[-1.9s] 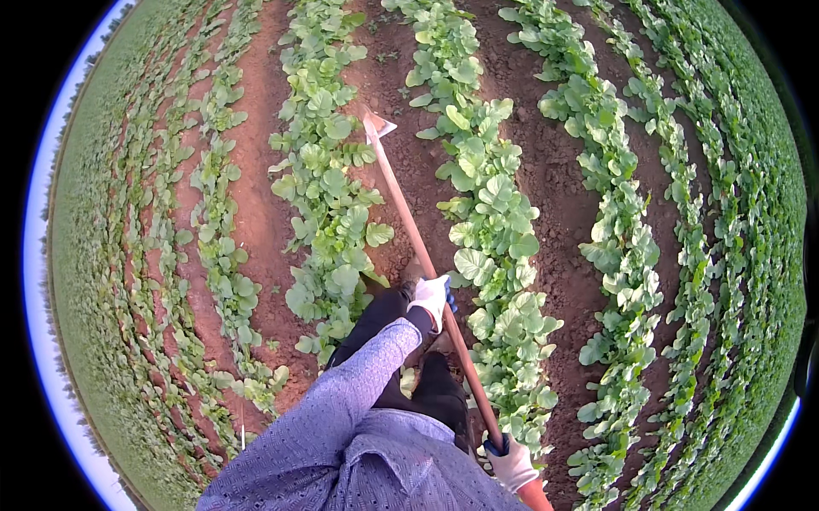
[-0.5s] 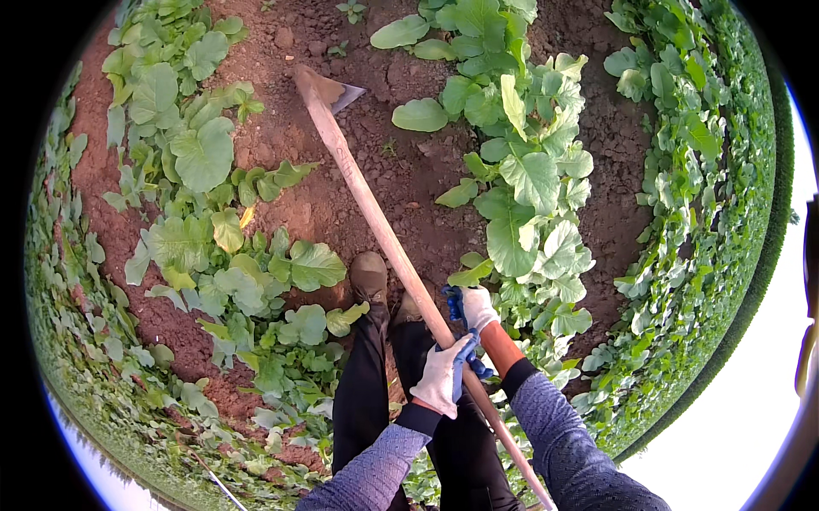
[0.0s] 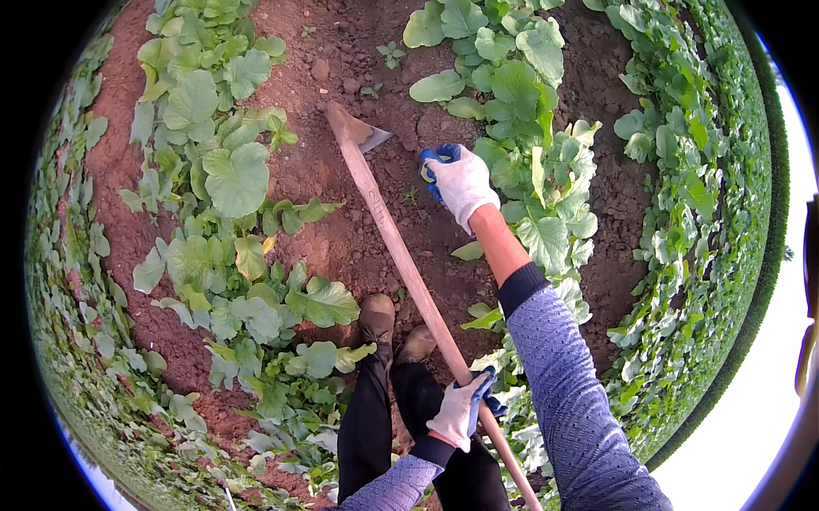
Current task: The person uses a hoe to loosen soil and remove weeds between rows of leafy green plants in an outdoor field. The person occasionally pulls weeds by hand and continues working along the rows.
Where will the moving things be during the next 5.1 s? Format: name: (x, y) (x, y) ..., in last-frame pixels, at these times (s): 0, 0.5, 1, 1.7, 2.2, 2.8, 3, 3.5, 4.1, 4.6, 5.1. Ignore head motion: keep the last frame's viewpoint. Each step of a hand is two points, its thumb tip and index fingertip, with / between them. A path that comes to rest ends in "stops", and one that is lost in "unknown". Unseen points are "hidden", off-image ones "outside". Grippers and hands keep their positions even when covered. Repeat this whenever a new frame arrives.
wooden-handled hoe: (416, 287) (406, 268) (384, 186) (393, 231) (409, 289) (454, 322) (433, 282) (491, 394) (466, 386) outside (421, 46)
small yellow-green weed: (278, 129) (278, 129) (272, 134) (328, 183) (328, 183) hidden hidden hidden hidden hidden hidden
left hand: (483, 378)/(491, 375) (488, 379)/(493, 378) (499, 385)/(503, 384) (497, 389)/(500, 385) (481, 369)/(489, 377) (499, 359)/(497, 374) (474, 275)/(463, 295) (508, 394)/(503, 408) (512, 435)/(511, 445) outside/(370, 5) (494, 110)/(479, 138)
right hand: (427, 158)/(441, 156) (429, 98)/(441, 100) (262, 134)/(270, 132) (364, 251)/(365, 230) outside outside outside outside outside outside/(532, 488) outside

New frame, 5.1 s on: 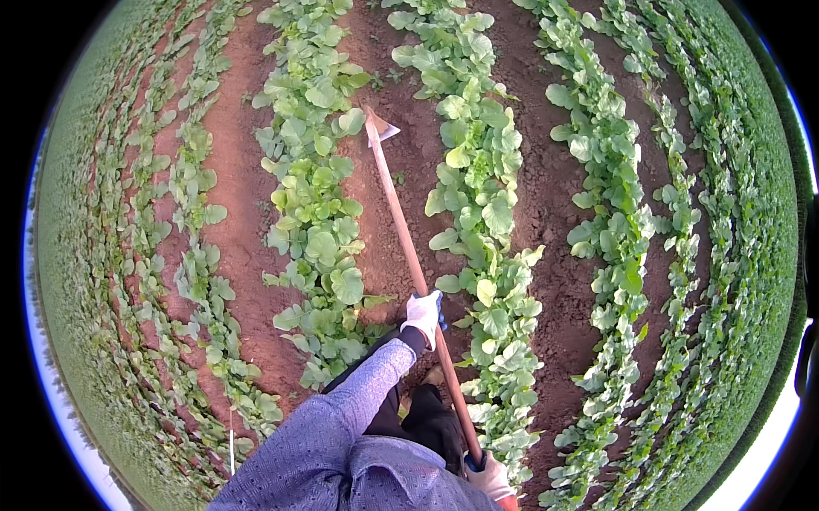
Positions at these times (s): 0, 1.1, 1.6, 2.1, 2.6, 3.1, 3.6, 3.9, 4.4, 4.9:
wooden-handled hoe: (417, 275) (412, 159) (421, 197) (405, 149) (392, 156) (398, 117) (405, 154) (391, 131) (390, 144) (387, 143)
left hand: (439, 290)/(433, 300) (432, 167)/(428, 177) (449, 229)/(445, 238) (430, 173)/(428, 180) (419, 183)/(413, 191) (416, 133)/(417, 139) (438, 180)/(435, 188) (412, 141)/(416, 149) (415, 158)/(418, 164) (422, 161)/(428, 164)
right hand: (462, 464)/(481, 460) (454, 373)/(471, 365) (488, 419)/(508, 412) (478, 384)/(493, 377) (488, 390)/(498, 386) (500, 331)/(519, 327) (519, 396)/(530, 391) (488, 344)/(504, 343) (421, 103)/(434, 102) (387, 116)/(397, 108)

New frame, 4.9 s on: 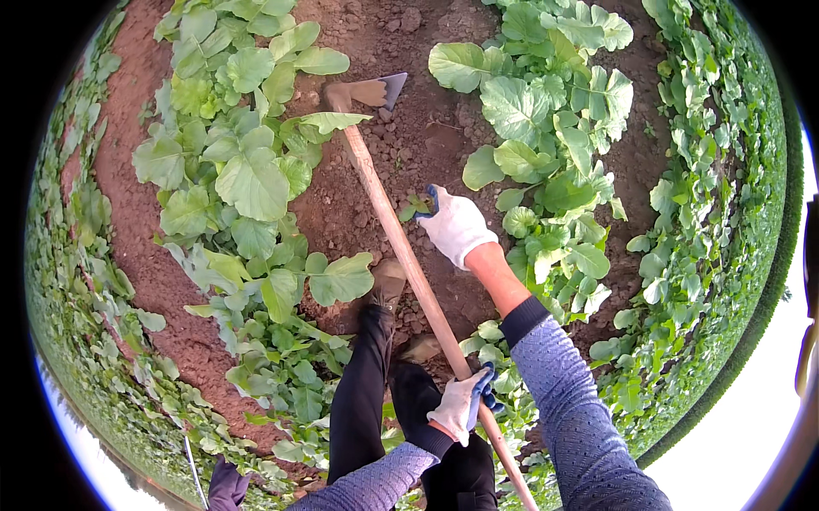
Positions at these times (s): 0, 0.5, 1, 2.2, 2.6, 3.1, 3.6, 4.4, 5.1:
wooden-handled hoe: (418, 281) (419, 257) (422, 289) (503, 361) (567, 444) (544, 400) (767, 117) (546, 39) (508, 58)
left hand: (486, 372)/(492, 371) (495, 373)/(502, 377) (485, 368)/(490, 375) (526, 418)/(498, 418) (574, 428)/(566, 449) (565, 417)/(551, 425) (705, 265)/(705, 319) (652, 210)/(667, 245) (630, 345)/(629, 366)
right hand: (422, 218)/(439, 189) (423, 162)/(426, 160) (519, 504)/(522, 493) outside outside outside outside outside unknown

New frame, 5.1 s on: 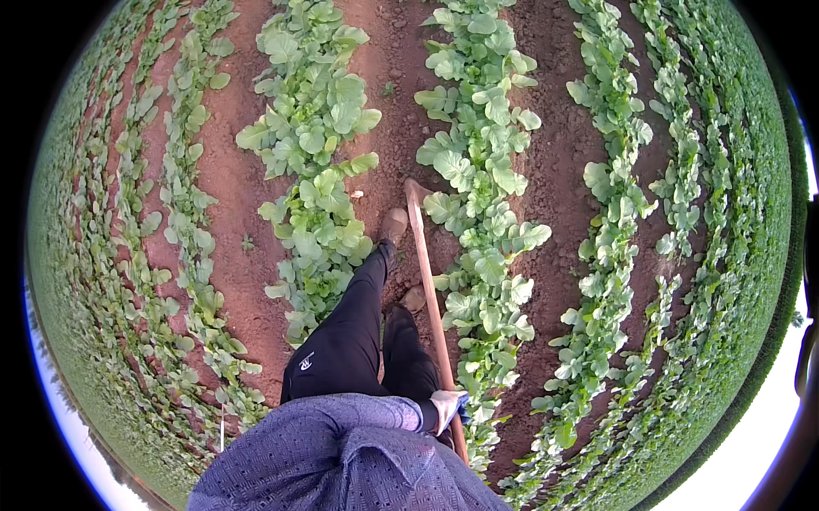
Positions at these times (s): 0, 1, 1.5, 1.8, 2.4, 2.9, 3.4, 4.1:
wooden-handled hoe: (435, 319) (423, 263) (419, 143) (395, 98) (446, 168) (435, 72) (430, 37) (425, 52)
left hand: (462, 400)/(461, 405) (448, 302)/(443, 309) (445, 166)/(441, 177) (417, 110)/(415, 120) (479, 206)/(481, 216) (465, 107)/(462, 115) (448, 67)/(449, 71) (447, 89)/(444, 92)
right hand: (461, 479)/(475, 474) (465, 464)/(471, 456) (457, 381)/(463, 377) (454, 348)/(460, 344) (537, 447)/(549, 433) (512, 282)/(515, 278) (535, 221)/(545, 223) (527, 225)/(536, 237)

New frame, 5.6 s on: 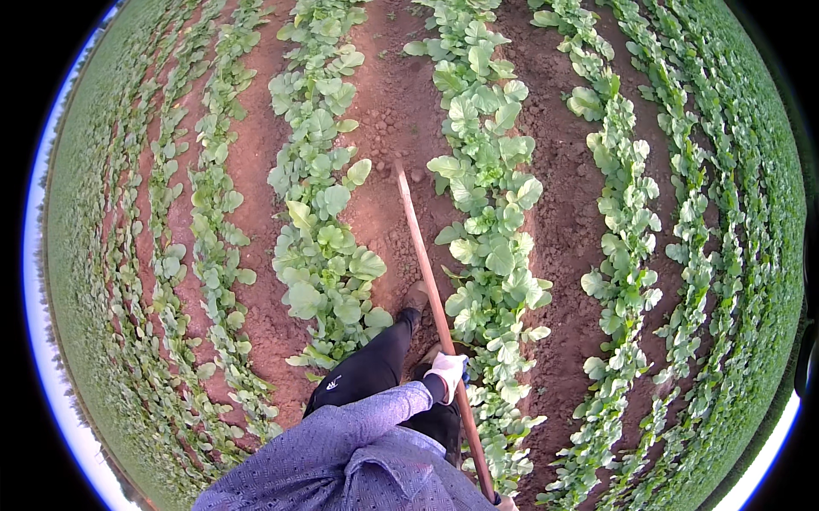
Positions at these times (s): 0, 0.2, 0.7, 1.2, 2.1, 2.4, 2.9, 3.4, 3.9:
wooden-handled hoe: (439, 313) (439, 280) (442, 238) (431, 199) (403, 168) (409, 165) (406, 162) (402, 150) (407, 145)
small green weed sprig: hidden hidden hidden hidden hidden hidden (429, 162) (433, 145) (426, 145)
left hand: (469, 353)/(465, 361) (464, 300)/(460, 310) (467, 257)/(465, 267) (449, 206)/(449, 214) (432, 207)/(435, 210) (439, 207)/(440, 211) (442, 206)/(445, 210) (442, 209)/(448, 214) (448, 197)/(454, 203)
right hand: (483, 497)/(487, 492) (479, 468)/(485, 461) (475, 444)/(489, 439) (484, 399)/(488, 405) (466, 204)/(458, 203) (464, 213)/(461, 213) (450, 147)/(440, 157) (440, 151)/(435, 153) (480, 324)/(486, 328)

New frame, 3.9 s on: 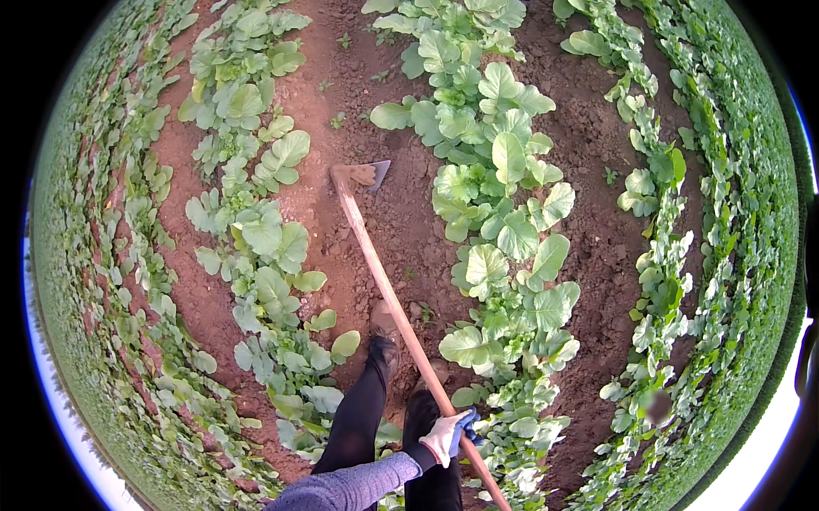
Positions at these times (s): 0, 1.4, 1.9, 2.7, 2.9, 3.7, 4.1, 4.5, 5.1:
wooden-handled hoe: (399, 317) (421, 350) (354, 285) (322, 119) (347, 205) (356, 99) (375, 115) (395, 114) (379, 113)
small bunch of weeds with roots: hidden hidden hidden hidden hidden hidden (376, 18) (384, 34) (316, 41)
left hand: (469, 413)/(476, 416) (467, 387)/(459, 395) (397, 302)/(389, 316) (362, 141)/(354, 154) (427, 240)/(417, 258) (410, 136)/(408, 150) (412, 128)/(425, 130) (447, 117)/(462, 118) (448, 97)/(455, 103)
right hand: outside outside outside (356, 396)/(367, 401) (427, 510)/(441, 510) outside (391, 87)/(406, 87) (390, 46)/(399, 40) (334, 47)/(338, 44)

